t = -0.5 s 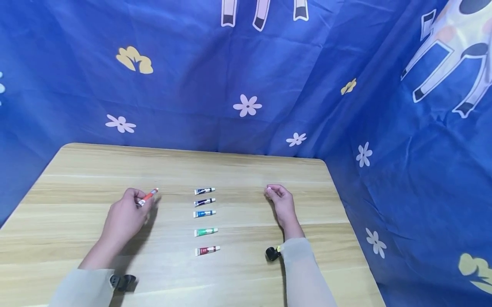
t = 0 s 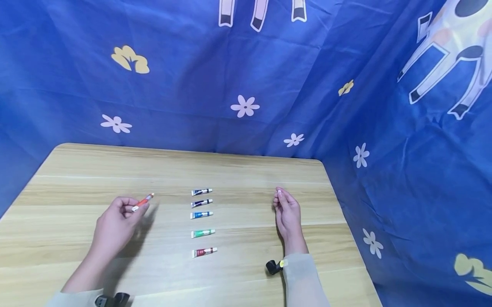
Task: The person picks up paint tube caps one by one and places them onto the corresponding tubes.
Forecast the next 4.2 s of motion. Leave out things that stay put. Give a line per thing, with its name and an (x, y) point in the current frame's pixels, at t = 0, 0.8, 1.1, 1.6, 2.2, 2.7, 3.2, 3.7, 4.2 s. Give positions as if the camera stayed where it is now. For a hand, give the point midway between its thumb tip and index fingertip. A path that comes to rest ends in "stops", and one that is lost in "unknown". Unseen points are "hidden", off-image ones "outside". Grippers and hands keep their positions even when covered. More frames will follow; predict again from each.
orange paint tube: (143, 202) (159, 216) (171, 220) (186, 224) (198, 228) (201, 232) (204, 232) (205, 233) (199, 230)
small white tube cap: (278, 189) (269, 200) (259, 204) (237, 215) (218, 225) (215, 230) (217, 231) (218, 231) (213, 229)
left hand: (128, 205) (141, 218) (153, 223) (168, 226) (181, 231) (185, 233) (188, 235) (188, 235) (182, 233)
right hand: (264, 191) (256, 201) (245, 206) (224, 218) (204, 226) (200, 230) (202, 233) (204, 234) (199, 234)

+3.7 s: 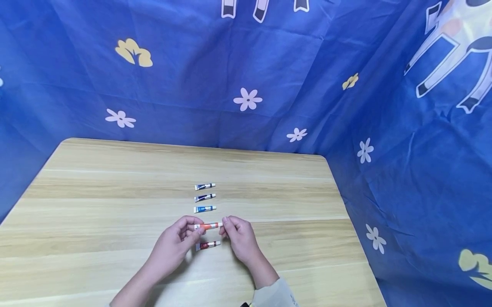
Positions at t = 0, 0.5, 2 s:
orange paint tube: (208, 226) (202, 224) (202, 237)
small white tube cap: (221, 224) (215, 223) (215, 235)
left hand: (191, 228) (185, 226) (186, 243)
right hand: (207, 227) (201, 227) (202, 235)

